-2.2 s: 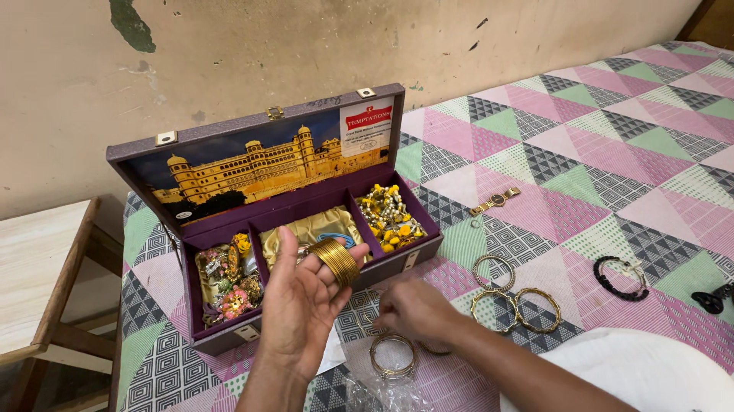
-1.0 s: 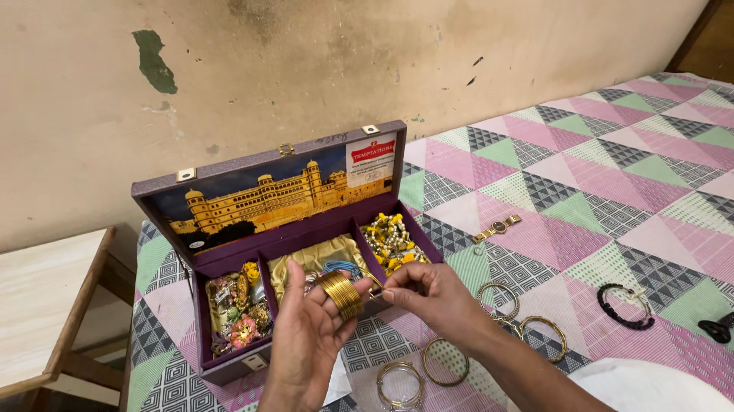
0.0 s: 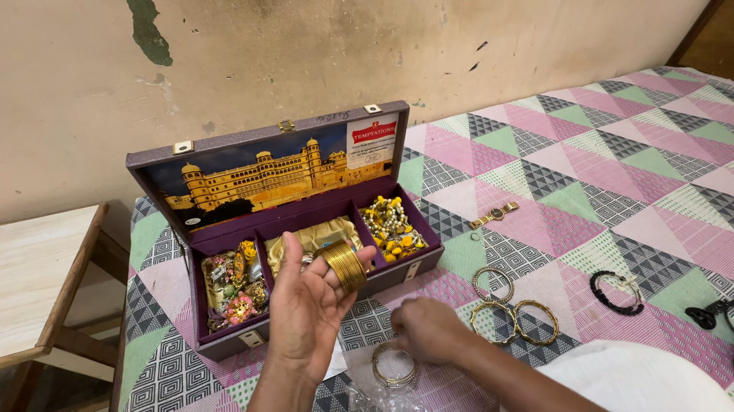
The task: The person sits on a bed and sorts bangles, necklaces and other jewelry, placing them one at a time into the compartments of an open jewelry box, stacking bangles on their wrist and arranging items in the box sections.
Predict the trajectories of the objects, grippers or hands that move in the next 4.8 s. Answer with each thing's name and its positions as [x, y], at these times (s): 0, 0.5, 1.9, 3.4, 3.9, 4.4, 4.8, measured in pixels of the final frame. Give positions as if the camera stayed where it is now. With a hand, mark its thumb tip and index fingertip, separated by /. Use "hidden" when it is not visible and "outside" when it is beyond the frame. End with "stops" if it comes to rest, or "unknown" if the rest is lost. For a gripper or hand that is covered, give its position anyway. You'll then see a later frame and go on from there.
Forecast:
stack of gold bangles: [343, 267] [346, 270] [346, 281] [263, 251] stops
thin gold bangle: [395, 363] [395, 364] [357, 277] hidden hidden hidden hidden
bunch of blue bangles: [339, 247] [339, 247] [339, 247] [332, 241] [323, 236] [326, 237] [326, 253]
left hand: [283, 238]/[356, 242] [288, 239]/[359, 247] [296, 243]/[366, 261] [198, 226]/[269, 228] [194, 228]/[264, 229] [192, 231]/[259, 230] [198, 229]/[263, 232]
right hand: [397, 346]/[399, 333] [401, 346]/[399, 343] [372, 292]/[371, 286] [348, 251]/[352, 243] [344, 244]/[346, 240] [349, 246]/[350, 243] [346, 260]/[348, 253]

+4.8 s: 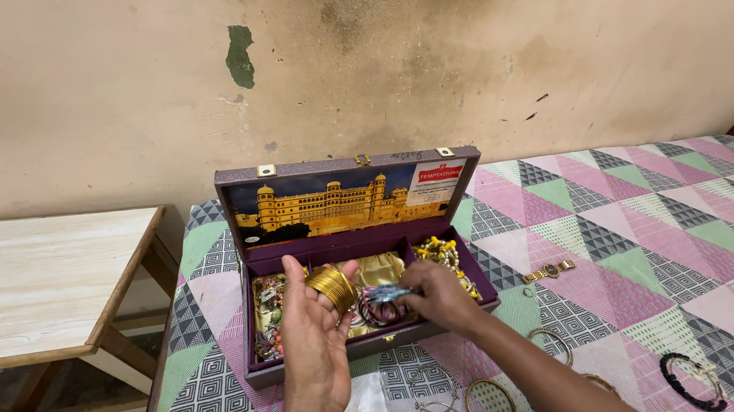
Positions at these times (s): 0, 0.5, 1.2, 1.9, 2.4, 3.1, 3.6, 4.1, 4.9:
stack of gold bangles: [331, 287] [333, 285] [328, 284] [325, 284] [323, 284] [347, 290] [403, 311] [406, 312] [402, 317]
bunch of blue bangles: [387, 294] [385, 298] [389, 258] [383, 282] [395, 281] stops
bunch of silver bangles: hidden hidden [356, 305] [356, 305] [351, 312] [415, 277] [439, 291] [437, 311] [435, 314]
left hand: [283, 258]/[332, 265] [283, 256]/[325, 261] [277, 255]/[323, 260] [276, 257]/[322, 261] [271, 259]/[322, 262] [302, 257]/[356, 270] [362, 274]/[414, 290] [363, 273]/[420, 284] [365, 275]/[411, 290]
right hand: [398, 301]/[400, 293] [399, 314]/[401, 301] [395, 262]/[397, 257] [386, 300]/[382, 283] [351, 311]/[351, 300] [425, 292]/[424, 292] [443, 305]/[438, 301] [440, 314]/[427, 319] [434, 322]/[428, 320]

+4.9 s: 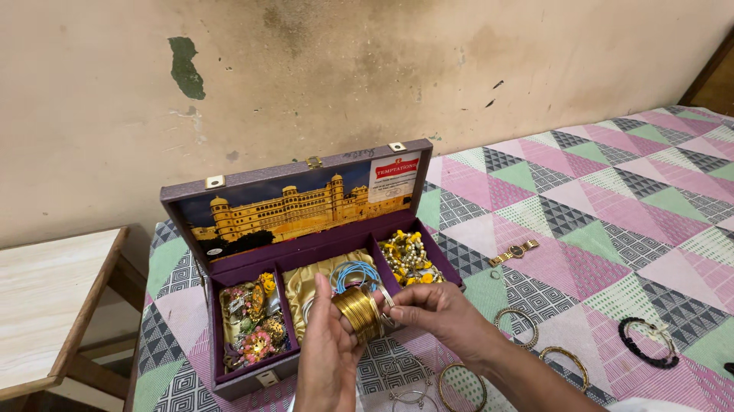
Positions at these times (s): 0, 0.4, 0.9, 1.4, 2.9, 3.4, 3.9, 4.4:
stack of gold bangles: [358, 312] [358, 312] [355, 304] [361, 302] [314, 302] [335, 298] [332, 296] [328, 300]
bunch of silver bangles: [384, 307] [387, 300] [390, 301] [393, 301] [373, 284] stops
left hand: [316, 276]/[367, 285] [317, 275]/[366, 284] [366, 297]/[377, 290] [380, 308]/[380, 294] [296, 277]/[319, 276] [353, 292]/[357, 285] [352, 293]/[356, 282] [352, 294]/[349, 286]
right hand: [393, 313]/[388, 312] [385, 318]/[380, 321] [385, 320]/[386, 325] [389, 320]/[390, 321] [375, 294]/[378, 298] [375, 298]/[374, 298] [364, 306]/[369, 304] [366, 304]/[372, 304]

